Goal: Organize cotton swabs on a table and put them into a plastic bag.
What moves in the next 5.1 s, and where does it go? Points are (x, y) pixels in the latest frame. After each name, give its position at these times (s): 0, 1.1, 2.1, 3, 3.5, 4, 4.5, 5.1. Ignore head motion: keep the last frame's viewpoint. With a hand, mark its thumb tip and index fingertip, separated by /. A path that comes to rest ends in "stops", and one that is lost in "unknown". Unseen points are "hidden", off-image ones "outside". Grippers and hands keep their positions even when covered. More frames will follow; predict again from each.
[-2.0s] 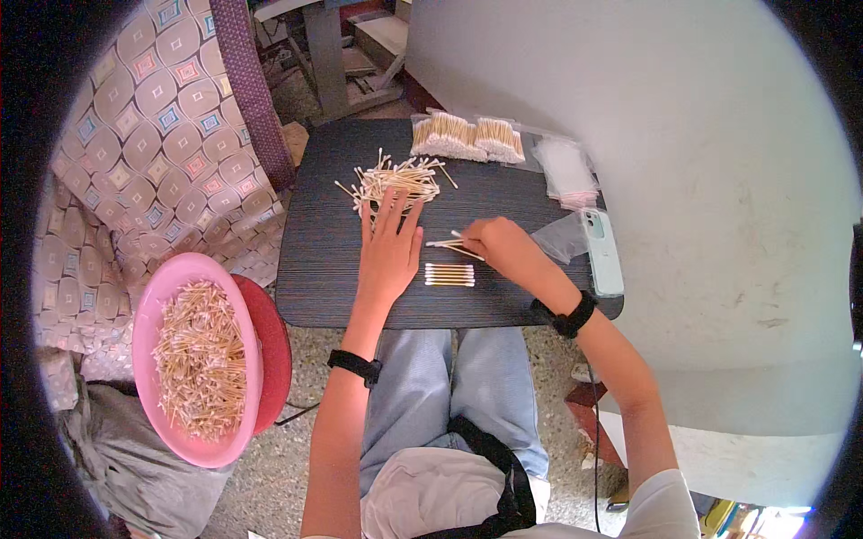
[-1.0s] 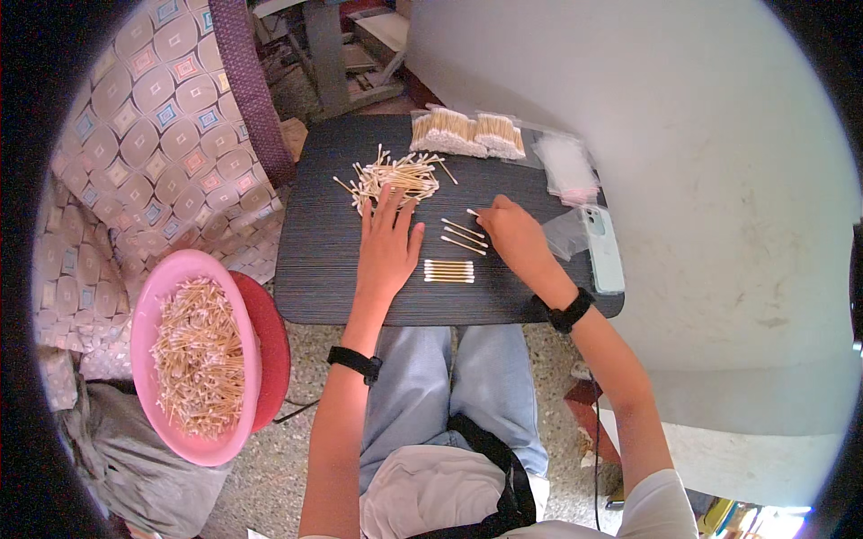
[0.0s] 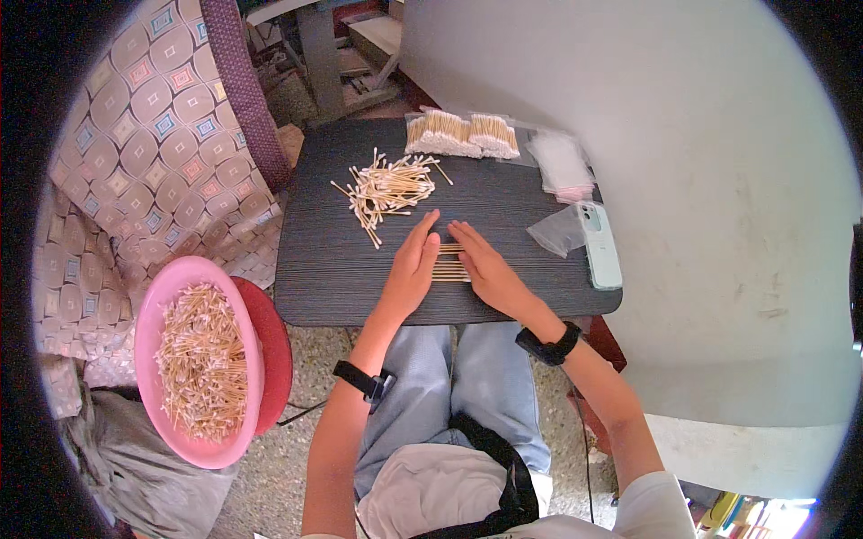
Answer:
small bunch of cotton swabs: hidden (448, 168) (418, 202) (414, 204) (441, 219) (451, 245) stops
left hand: (435, 235)/(437, 214) (420, 234)/(420, 213) (406, 236)/(409, 207) (403, 243)/(405, 206) (411, 234)/(407, 206) (433, 259)/(443, 233) (440, 259)/(438, 230) (435, 250)/(432, 232)
right hand: (462, 256)/(451, 228) (454, 176)/(455, 172) (426, 207)/(422, 200) (414, 215)/(418, 214) (457, 224)/(459, 224) (481, 269)/(461, 237) (477, 252)/(468, 231) (486, 243)/(483, 236)

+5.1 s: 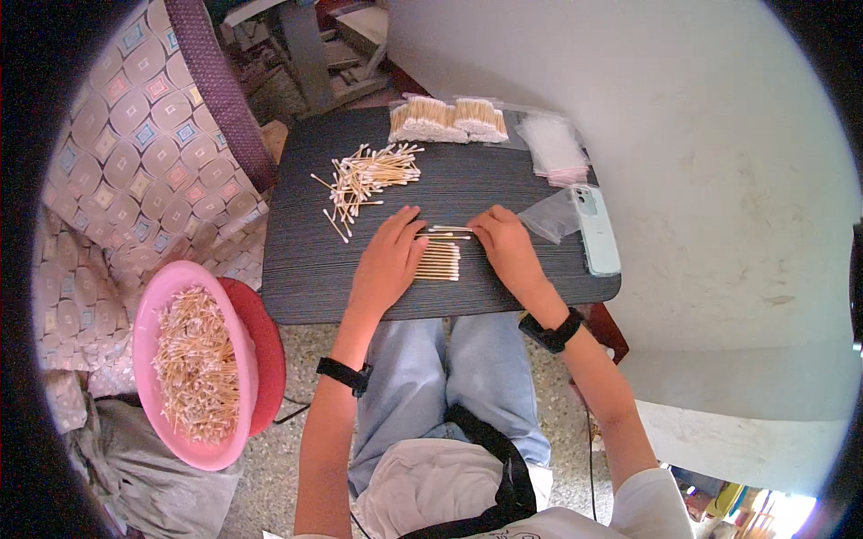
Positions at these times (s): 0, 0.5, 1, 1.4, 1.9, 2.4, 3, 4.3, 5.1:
small bunch of cotton swabs: hidden hidden hidden hidden hidden hidden hidden (392, 158) (424, 200)
left hand: (423, 240)/(420, 222) (417, 236)/(416, 219) (418, 218)/(427, 206) (418, 228)/(423, 217) (423, 232)/(424, 221) (400, 215)/(415, 197) (372, 237)/(369, 208) (369, 227)/(353, 196) (380, 225)/(371, 198)
right hand: (477, 230)/(473, 223) (460, 233)/(447, 210) (458, 233)/(449, 215) (460, 235)/(459, 228) (467, 236)/(454, 223) (448, 227)/(444, 202) (465, 240)/(456, 207) (402, 160)/(403, 158) (430, 209)/(440, 205)

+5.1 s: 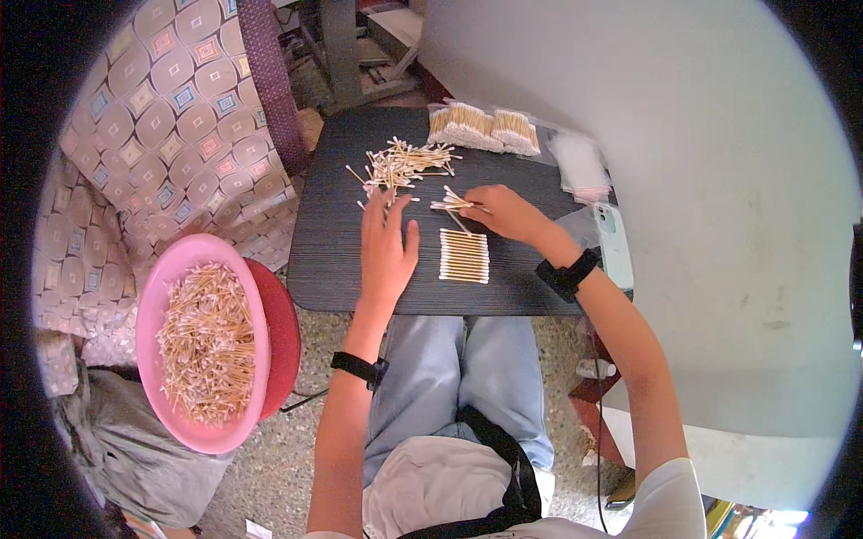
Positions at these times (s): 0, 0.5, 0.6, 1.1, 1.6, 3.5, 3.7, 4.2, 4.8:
left hand: (411, 222)/(406, 195) (438, 214)/(444, 189) (444, 212)/(446, 186) (449, 212)/(450, 182) (451, 213)/(458, 192) (445, 206)/(442, 201) (450, 209)/(446, 200) (447, 205)/(444, 199) (446, 205)/(442, 194)
right hand: (459, 213)/(469, 210) (470, 208)/(475, 211) (472, 208)/(477, 211) (476, 205)/(484, 201) (466, 207)/(467, 197) stops

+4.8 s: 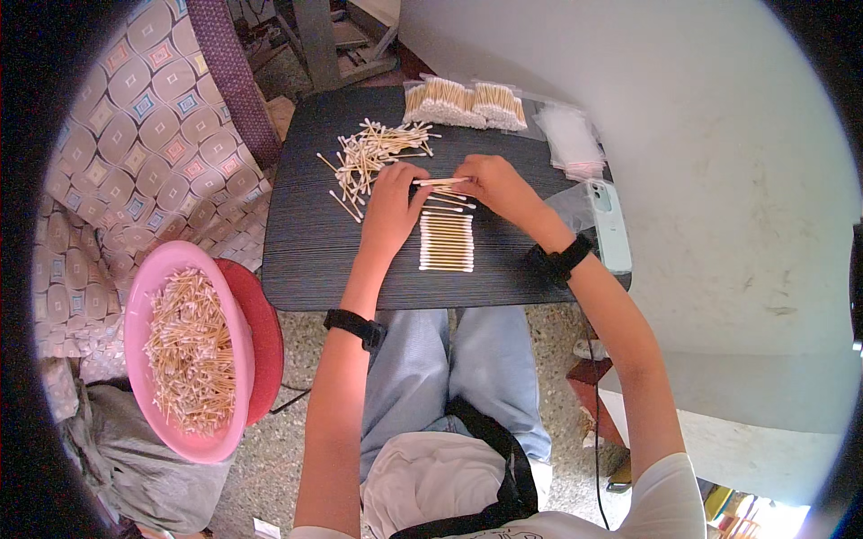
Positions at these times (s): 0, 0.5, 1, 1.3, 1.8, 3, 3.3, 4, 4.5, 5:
left hand: (428, 187)/(422, 175) (424, 182)/(421, 168) (422, 182)/(422, 171) (421, 181)/(422, 172) (421, 184)/(424, 172) (419, 185)/(422, 173) (419, 184)/(423, 173) (418, 181)/(423, 172) (416, 172)/(425, 158) (424, 174)/(431, 159)
right hand: (455, 188)/(456, 180) (460, 181)/(460, 173) (463, 179)/(465, 170) (459, 182)/(462, 177) (459, 177)/(462, 173) (469, 167)/(470, 159) (472, 171)/(466, 170) (437, 223)/(444, 178) (454, 202)/(471, 164) (454, 193)/(468, 169)

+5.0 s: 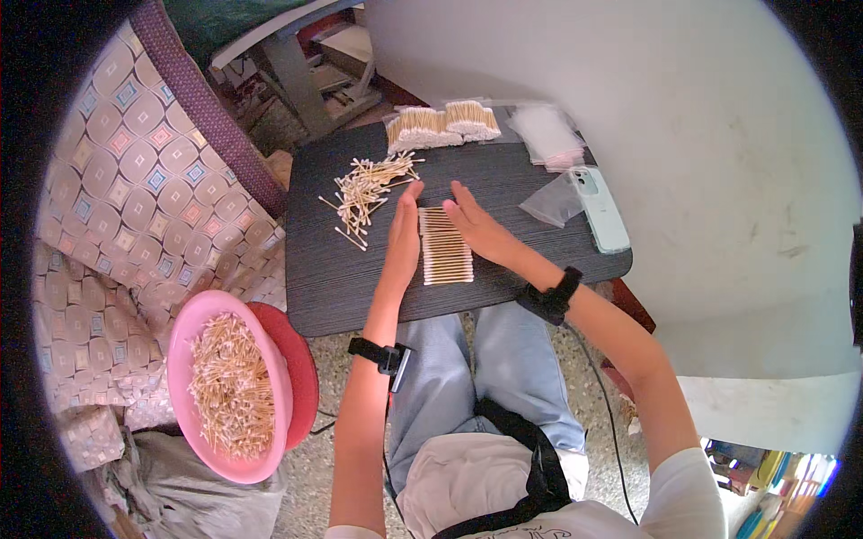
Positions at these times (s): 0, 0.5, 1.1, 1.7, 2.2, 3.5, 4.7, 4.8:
left hand: (412, 199)/(419, 184) (454, 245)/(452, 213) (448, 245)/(450, 215) (443, 235)/(443, 207) (421, 224)/(441, 230) (433, 227)/(445, 228) (428, 224)/(430, 206) (429, 226)/(429, 205)
right hand: (443, 210)/(455, 185) (451, 282)/(466, 235) (459, 259)/(463, 237) (464, 254)/(465, 230) (468, 252)/(466, 237) (464, 229)/(468, 232) (466, 251)/(464, 225) (454, 272)/(456, 236)

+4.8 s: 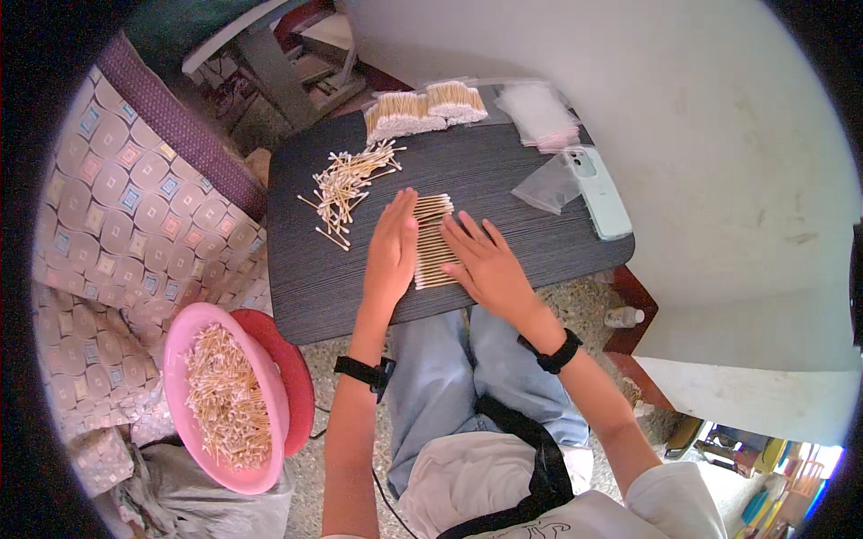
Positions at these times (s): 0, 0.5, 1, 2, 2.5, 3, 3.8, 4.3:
left hand: (416, 218)/(416, 195) (438, 233)/(433, 210) (438, 232)/(432, 211) (436, 229)/(428, 206) (423, 224)/(403, 193) (395, 207)/(396, 188) (432, 256)/(420, 220) (413, 198)/(399, 176)
right hand: (445, 265)/(446, 226) (452, 233)/(456, 206) (455, 218)/(457, 211) (452, 223)/(451, 215) (422, 225)/(437, 180) (445, 186)/(445, 166) (449, 214)/(447, 183) (429, 196)/(423, 173)

